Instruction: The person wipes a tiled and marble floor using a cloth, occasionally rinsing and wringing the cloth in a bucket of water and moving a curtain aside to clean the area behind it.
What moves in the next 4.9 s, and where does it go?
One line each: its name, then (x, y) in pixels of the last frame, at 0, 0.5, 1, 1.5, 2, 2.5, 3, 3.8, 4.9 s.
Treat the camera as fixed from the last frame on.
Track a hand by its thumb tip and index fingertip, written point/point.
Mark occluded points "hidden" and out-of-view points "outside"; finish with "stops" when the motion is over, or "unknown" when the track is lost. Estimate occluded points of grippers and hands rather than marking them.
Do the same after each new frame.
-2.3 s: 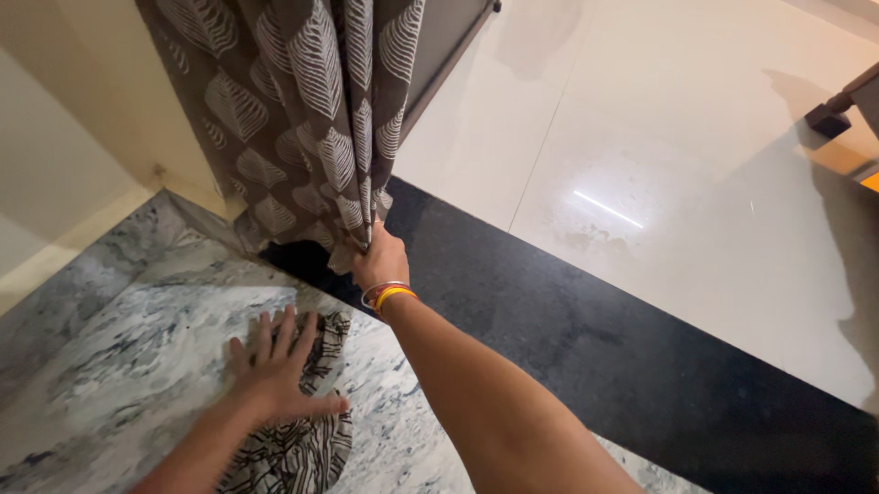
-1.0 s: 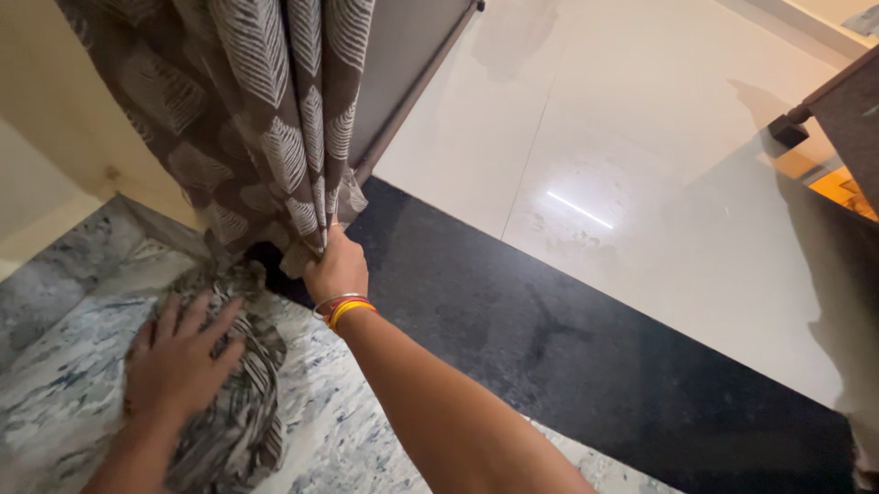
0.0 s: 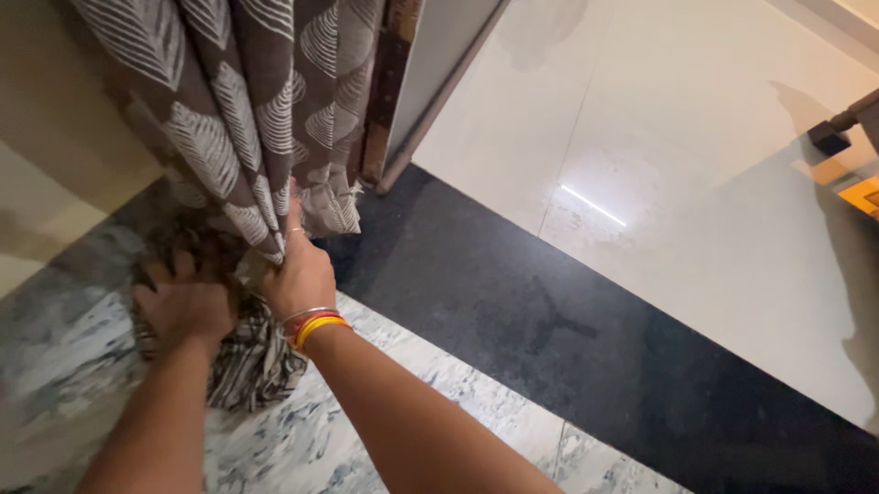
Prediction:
black and beige striped cloth: (220, 316) (157, 400) outside outside (403, 488) (434, 491) outside outside outside
brown leaf-patterned curtain: (240, 117) (264, 111) (244, 109) (221, 205) stops
left hand: (229, 285)/(207, 240) (145, 369)/(109, 332) outside (312, 470)/(262, 427) (423, 456)/(423, 412) (466, 465)/(458, 423) outside outside outside
right hand: (275, 267)/(296, 185) (257, 287)/(299, 217) (207, 340)/(257, 258) (396, 397)/(382, 338) (565, 478)/(549, 420) outside/(636, 462) outside/(655, 484) outside/(489, 462) outside

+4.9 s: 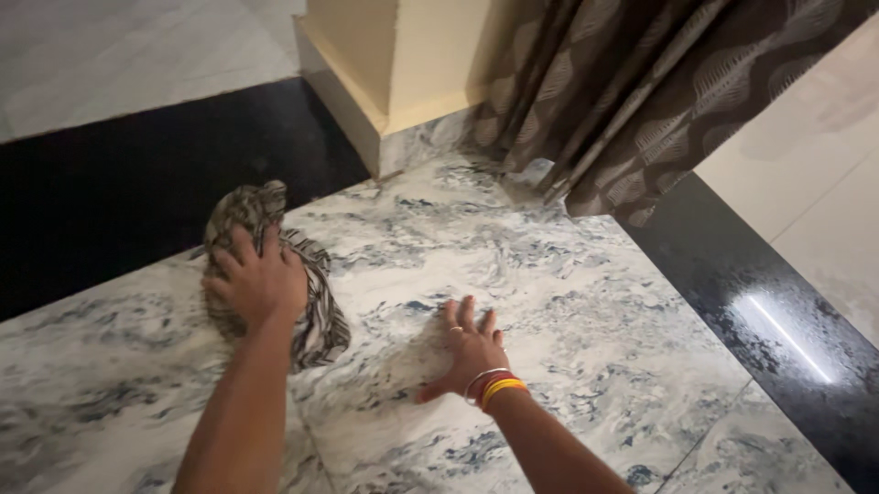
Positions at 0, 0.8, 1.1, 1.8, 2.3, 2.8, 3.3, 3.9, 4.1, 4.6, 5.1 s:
black and beige striped cloth: (272, 279) (383, 379) outside (511, 469) outside outside outside (240, 313) (170, 317) outside (147, 381)
left hand: (287, 249)/(267, 225) (436, 354)/(418, 314) outside (552, 452)/(543, 410) outside outside outside (275, 293)/(277, 263) (202, 290)/(187, 260) (67, 429)/(15, 408) (183, 340)/(174, 308)
right hand: (422, 405)/(453, 298) (531, 416)/(546, 381) outside outside outside outside outside/(508, 476) (275, 445)/(316, 316) (274, 455)/(313, 321) (267, 449)/(303, 318) (289, 418)/(261, 321)

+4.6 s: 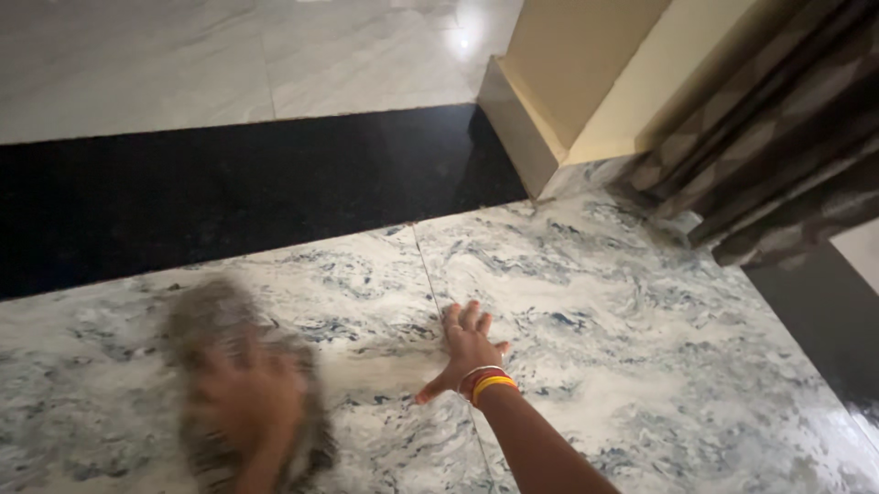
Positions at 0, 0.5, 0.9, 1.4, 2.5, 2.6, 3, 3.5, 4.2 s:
black and beige striped cloth: (247, 391) (337, 322) (45, 364) outside (369, 449) (394, 464) outside outside outside
left hand: (287, 342)/(258, 316) (371, 296)/(367, 268) (59, 319)/(32, 297) outside (420, 450)/(428, 403) (444, 477)/(452, 429) (381, 460)/(374, 422) outside outside
right hand: (426, 403)/(462, 302) (437, 384)/(429, 296) (175, 480)/(190, 358) (170, 489)/(179, 358) (484, 447)/(474, 396) (484, 464)/(481, 408) outside/(543, 464) outside/(610, 479) outside/(428, 467)

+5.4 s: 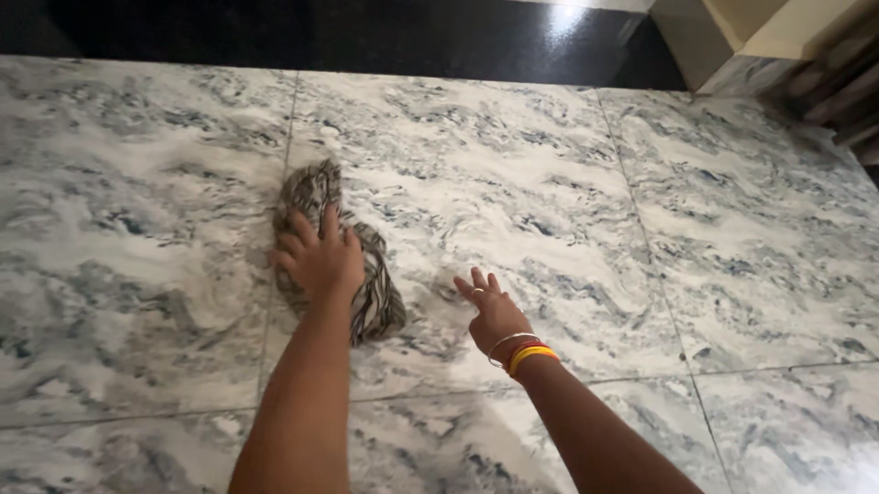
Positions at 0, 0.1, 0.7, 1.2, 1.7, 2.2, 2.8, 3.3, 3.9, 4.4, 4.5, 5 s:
black and beige striped cloth: (334, 257) (316, 279) (320, 356) (569, 408) (504, 347) (637, 399) (592, 425) (298, 416) (244, 366) (240, 190) (245, 171) (250, 125)
left hand: (349, 231)/(326, 207) (337, 254)/(309, 229) (352, 333)/(323, 297) (606, 402)/(614, 369) (542, 345)/(531, 301) (694, 422)/(692, 368) (626, 425)/(630, 382) (342, 387)/(317, 348) (274, 347)/(289, 309) (272, 184)/(286, 159) (274, 165)/(287, 141) (278, 118)/(289, 95)
right hand: (485, 322)/(455, 279) (471, 330)/(443, 288) (496, 372)/(464, 319) (634, 459)/(628, 398) (675, 493)/(673, 439) outside outside/(706, 454) (546, 442)/(528, 378) (337, 373)/(326, 311) (283, 236)/(313, 162) (281, 232)/(308, 148) (265, 180)/(298, 109)

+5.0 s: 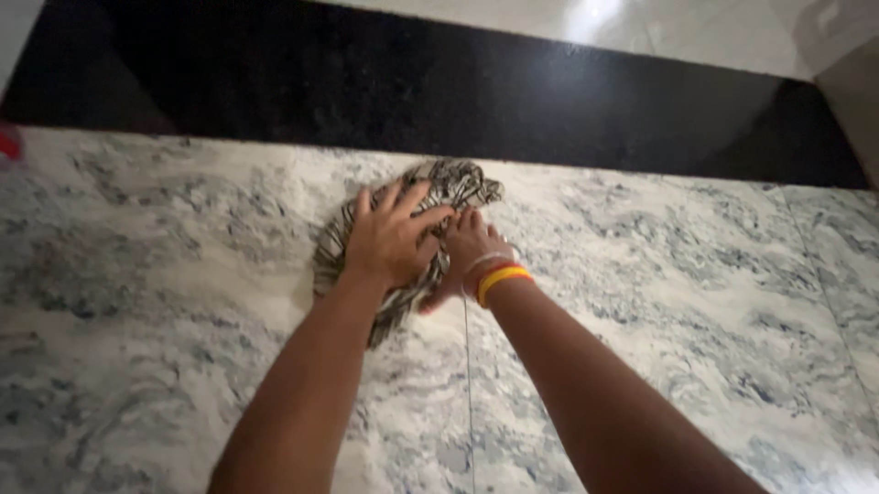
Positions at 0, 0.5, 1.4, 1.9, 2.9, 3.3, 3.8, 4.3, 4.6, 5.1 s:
black and beige striped cloth: (398, 243) (285, 211) (132, 392) (45, 322) (110, 367) (250, 387) (252, 322) (392, 419) outside (321, 400)
left hand: (435, 238)/(447, 206) (313, 190)/(310, 155) (186, 368)/(137, 312) (70, 285)/(12, 252) (163, 334)/(107, 283) (312, 370)/(304, 312) (307, 290)/(301, 247) (450, 420)/(461, 386) outside (354, 363)/(346, 327)
right hand: (426, 322)/(450, 218) (349, 320)/(368, 206) (263, 334)/(234, 277) (221, 401)/(209, 287) (236, 385)/(285, 265) (385, 413)/(414, 303) (441, 431)/(465, 304) (455, 444)/(467, 327) (492, 466)/(467, 404) (397, 460)/(386, 377)

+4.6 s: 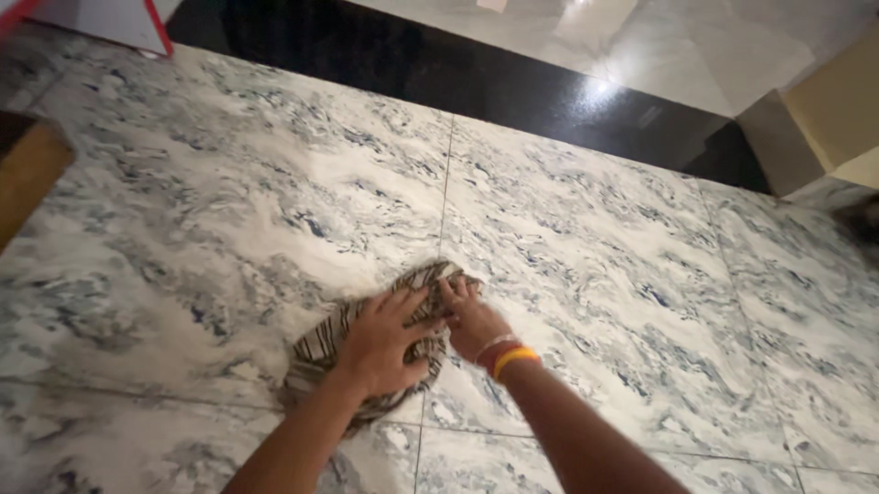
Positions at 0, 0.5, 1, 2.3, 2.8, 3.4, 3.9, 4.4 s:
black and beige striped cloth: (378, 343) (336, 258) (143, 274) (398, 379) (290, 444) (216, 448) (226, 432) (213, 438)
left hand: (424, 364)/(443, 321) (365, 234)/(365, 207) (142, 241)/(116, 213) (445, 368)/(451, 332) (326, 427)/(327, 374) (258, 416)/(251, 368) (274, 419)/(261, 359) (263, 403)/(243, 360)
right hand: (456, 325)/(443, 274) (387, 294)/(389, 230) (296, 382)/(276, 266) (497, 404)/(503, 345) (399, 461)/(392, 387) (390, 464)/(376, 405) (369, 399)/(344, 347) (286, 453)/(263, 359)

